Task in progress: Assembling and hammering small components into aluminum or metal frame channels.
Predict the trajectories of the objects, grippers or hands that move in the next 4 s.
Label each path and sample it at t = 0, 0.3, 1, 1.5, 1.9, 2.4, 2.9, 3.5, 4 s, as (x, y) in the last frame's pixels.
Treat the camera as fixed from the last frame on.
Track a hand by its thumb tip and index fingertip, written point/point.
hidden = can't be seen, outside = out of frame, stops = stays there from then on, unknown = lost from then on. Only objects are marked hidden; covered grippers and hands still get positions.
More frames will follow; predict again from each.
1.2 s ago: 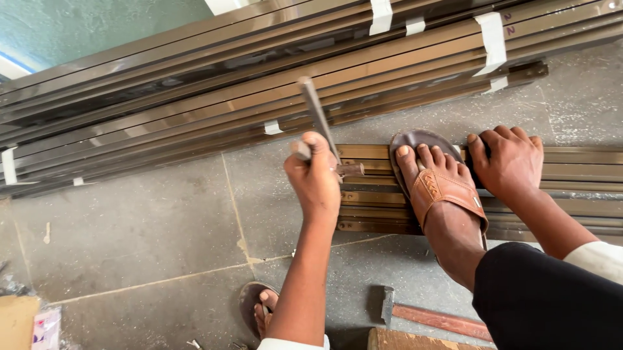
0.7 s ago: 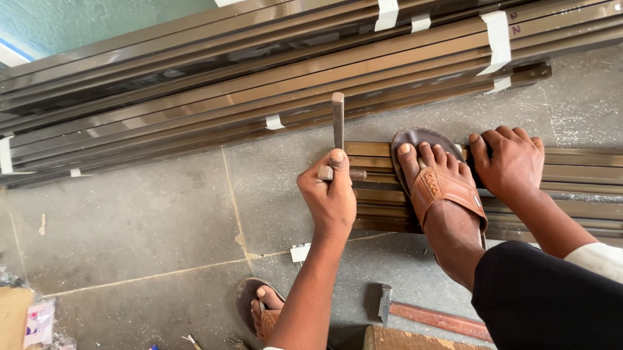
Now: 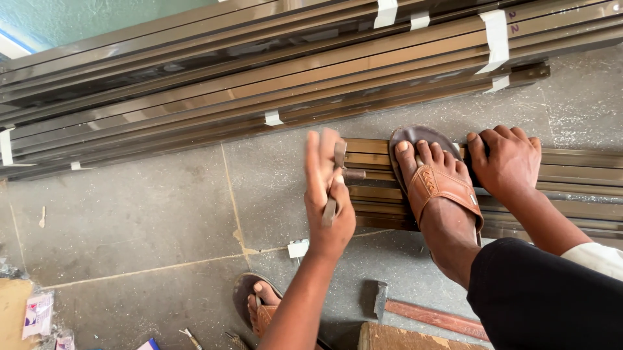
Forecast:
metal hand punch pliers: (339, 175) (337, 179) (340, 181) (321, 172) (336, 187) (346, 219) (346, 220) (347, 220) (340, 203)
left hand: (327, 182)/(303, 135) (338, 193)/(349, 152) (340, 181)/(350, 172) (319, 161)/(287, 123) (334, 175)/(317, 140) (347, 227)/(357, 194) (346, 230)/(358, 203) (349, 216)/(357, 208) (344, 198)/(341, 173)

